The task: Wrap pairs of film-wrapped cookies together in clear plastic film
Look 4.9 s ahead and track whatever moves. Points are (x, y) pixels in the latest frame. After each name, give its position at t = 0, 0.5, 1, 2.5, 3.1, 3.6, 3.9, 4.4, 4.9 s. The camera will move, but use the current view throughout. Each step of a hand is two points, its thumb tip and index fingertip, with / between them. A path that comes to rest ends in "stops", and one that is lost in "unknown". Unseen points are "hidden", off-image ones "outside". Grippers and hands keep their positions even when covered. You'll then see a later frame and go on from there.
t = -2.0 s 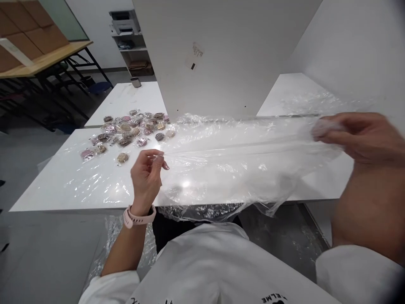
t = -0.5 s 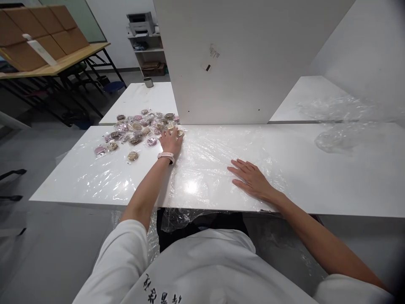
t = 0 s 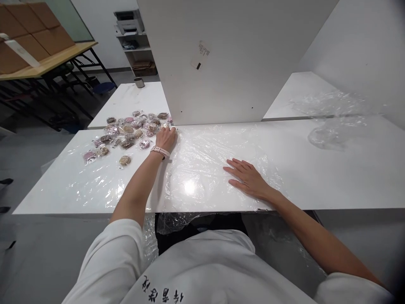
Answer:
clear plastic film sheet: (218, 169) (218, 169) (218, 169) (240, 165) (229, 163) (226, 163) (225, 157) (221, 157) (234, 156)
dark wrapped cookie: (162, 141) (162, 141) (162, 141) (225, 183) (221, 171) (220, 174) (220, 161) (214, 158) hidden
tan wrapped cookie: (173, 129) (197, 152) (228, 182) (232, 182) (228, 170) (226, 173) (227, 160) hidden hidden
left hand: (175, 133)/(175, 131) (207, 151)/(218, 149) (213, 193)/(213, 174) (232, 172)/(234, 165) (221, 168)/(217, 165) (217, 181)/(221, 170) (217, 156)/(214, 158) (200, 165)/(199, 167) (229, 175)/(227, 155)
right hand: (230, 180)/(223, 168) (230, 181)/(223, 169) (238, 174)/(228, 167) (236, 194)/(229, 175) (235, 166)/(237, 170) (233, 178)/(226, 168) (231, 157)/(229, 159) (220, 164)/(217, 156) (223, 165)/(218, 160)

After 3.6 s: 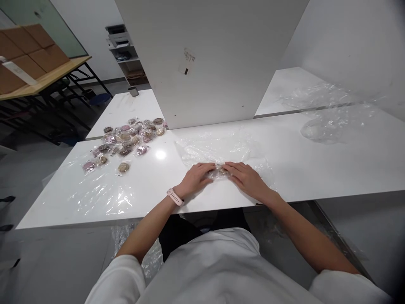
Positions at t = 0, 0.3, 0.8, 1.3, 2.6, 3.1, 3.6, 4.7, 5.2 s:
clear plastic film sheet: (220, 162) (220, 156) (216, 157) (227, 155) (213, 149) (212, 156) (209, 156) (274, 116) (261, 111)
dark wrapped cookie: (215, 172) (215, 160) (209, 158) hidden hidden hidden hidden hidden hidden
tan wrapped cookie: (222, 171) (222, 159) hidden hidden hidden hidden hidden hidden hidden
left hand: (214, 180)/(217, 169) (212, 156)/(210, 158) (196, 166)/(195, 168) (225, 173)/(222, 154) (218, 168)/(222, 166) (214, 160)/(214, 160) (204, 150)/(203, 147) (198, 150)/(200, 145) (197, 151)/(200, 145)
right hand: (229, 176)/(221, 167) (226, 156)/(224, 158) (216, 164)/(212, 156) (219, 164)/(214, 160) (218, 173)/(211, 156) (219, 159)/(218, 156) (215, 157)/(214, 154) (276, 115)/(279, 112) (284, 118)/(294, 108)

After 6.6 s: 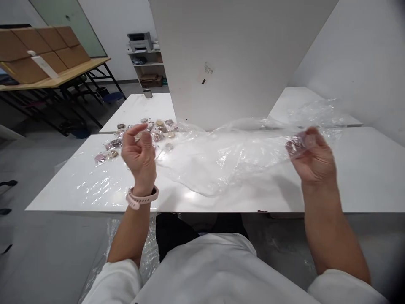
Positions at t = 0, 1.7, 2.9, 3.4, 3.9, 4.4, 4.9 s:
clear plastic film sheet: (225, 156) (247, 175) (226, 171) (226, 171) (226, 171) (226, 171) (229, 168)
purple-brown wrapped cookie: (169, 147) (169, 147) (169, 147) (175, 149) (240, 186) stops
left hand: (147, 132)/(150, 129) (172, 201)/(174, 211) (173, 150)/(163, 146) (172, 154)/(171, 151) (241, 194)/(239, 181) (194, 215)/(200, 199) (197, 188)/(194, 194)
right hand: (301, 138)/(311, 131) (313, 174)/(312, 179) (226, 152)/(223, 145) (226, 152)/(224, 146) (225, 152)/(224, 145) (316, 192)/(308, 202) (289, 201)/(285, 208)

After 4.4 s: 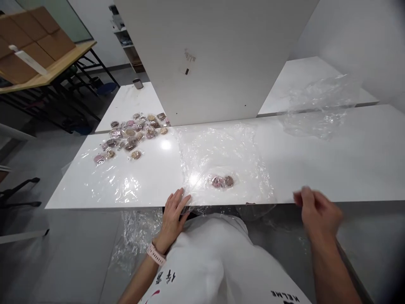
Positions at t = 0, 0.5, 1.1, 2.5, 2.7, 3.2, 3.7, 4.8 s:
clear plastic film sheet: (223, 165) (221, 160) (222, 154) (214, 157) (214, 155) (213, 151) (228, 153) (215, 155)
purple wrapped cookie: (218, 182) (218, 182) hidden hidden (213, 164) (210, 156) hidden hidden
purple-brown wrapped cookie: (228, 181) (228, 181) (228, 174) (218, 169) (219, 164) (222, 163) (225, 161) hidden
left hand: (187, 207)/(191, 194) (186, 185)/(183, 190) (220, 190)/(221, 175) (213, 179)/(218, 169) (209, 164)/(209, 163) (196, 167)/(200, 171) (222, 171)/(222, 159) (217, 173)/(222, 168)
right hand: (300, 184)/(293, 192) (273, 193)/(270, 199) (230, 186)/(225, 173) (220, 177)/(216, 167) (225, 164)/(221, 161) (215, 166)/(211, 155) (219, 172)/(210, 166) (215, 171)/(210, 156)

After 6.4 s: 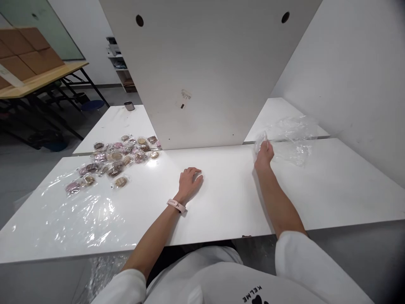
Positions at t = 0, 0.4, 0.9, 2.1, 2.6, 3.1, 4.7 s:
clear plastic film sheet: (261, 142) (249, 141) (248, 142) (248, 142) hidden hidden hidden
clear plastic film sheet: (292, 140) (292, 140) (276, 168) (228, 199) (200, 192) stops
left hand: (200, 177)/(202, 174) (199, 177)/(202, 174) (202, 176)/(203, 178) (182, 183)/(180, 174) (141, 177)/(128, 169) (140, 172)/(124, 165) (210, 232)/(207, 197)
right hand: (261, 141)/(260, 138) (249, 140)/(252, 134) (249, 194)/(248, 189) (236, 252)/(225, 249) (225, 185)/(222, 176) (231, 178)/(226, 171) (269, 214)/(271, 204)

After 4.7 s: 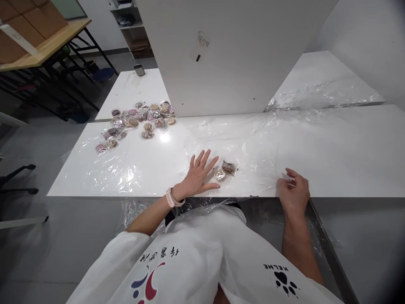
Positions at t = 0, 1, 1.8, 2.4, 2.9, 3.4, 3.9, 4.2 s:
clear plastic film sheet: (234, 156) (223, 155) stops
tan wrapped cookie: (220, 175) (220, 175) (220, 168) (218, 171) (213, 171) (216, 168) (219, 165) (213, 160)
brown wrapped cookie: (229, 167) (229, 167) (227, 168) (224, 171) (224, 172) (226, 171) (227, 165) (221, 164)
left hand: (219, 187)/(218, 159) (177, 150)/(181, 147) (215, 167)/(211, 165) (215, 173)/(213, 169) (197, 148)/(190, 142) (217, 174)/(222, 168) (217, 157)/(215, 154) (209, 173)/(210, 169)
right hand: (280, 177)/(285, 169) (245, 162)/(243, 161) (232, 167)/(229, 169) (230, 173)/(226, 170) (230, 167)/(228, 167) (231, 166)/(229, 164) (235, 161)/(235, 156) (224, 172)/(221, 160)

